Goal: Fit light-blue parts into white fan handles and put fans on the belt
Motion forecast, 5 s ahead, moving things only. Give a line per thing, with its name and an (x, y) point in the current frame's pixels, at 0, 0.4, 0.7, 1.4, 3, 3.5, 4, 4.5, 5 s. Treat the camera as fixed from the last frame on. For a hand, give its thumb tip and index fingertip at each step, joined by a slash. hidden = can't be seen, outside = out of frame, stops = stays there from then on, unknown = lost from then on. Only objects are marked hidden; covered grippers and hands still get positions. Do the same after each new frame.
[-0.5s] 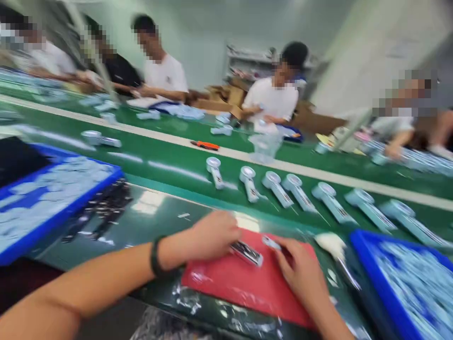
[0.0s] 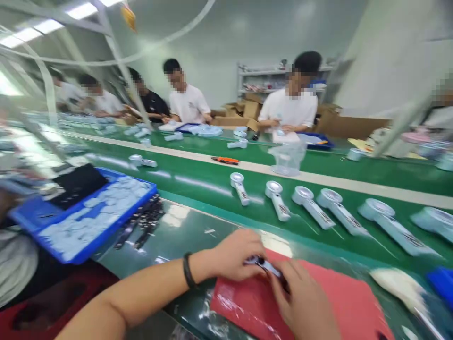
white handheld fan: (256, 262) (263, 268) (248, 276) (243, 264) (228, 179) stops
white handheld fan: (143, 161) (143, 161) (143, 161) (143, 161) hidden hidden (295, 280) (265, 261) (267, 266)
small light-blue plastic part: (270, 268) (268, 273) (265, 276) (262, 277) hidden hidden hidden hidden hidden
small light-blue plastic part: hidden hidden hidden hidden hidden (328, 274) (337, 276) (287, 271) (289, 277)
left hand: (264, 276)/(262, 262) (262, 281)/(258, 271) (255, 274)/(263, 274) (254, 276)/(261, 274) unknown

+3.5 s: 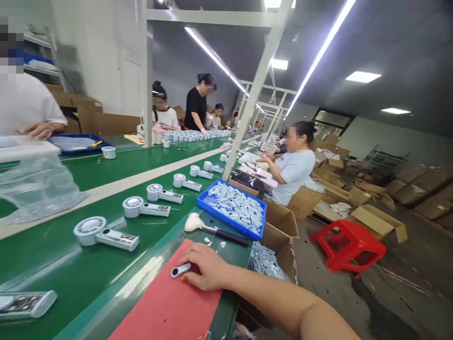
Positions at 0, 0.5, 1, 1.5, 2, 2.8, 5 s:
white handheld fan: hidden (163, 321) outside outside outside outside hidden
small light-blue plastic part: (181, 269) (185, 264) outside outside outside outside hidden
right hand: (183, 282)/(176, 271) (191, 267)/(183, 266) outside outside outside outside/(164, 329) outside

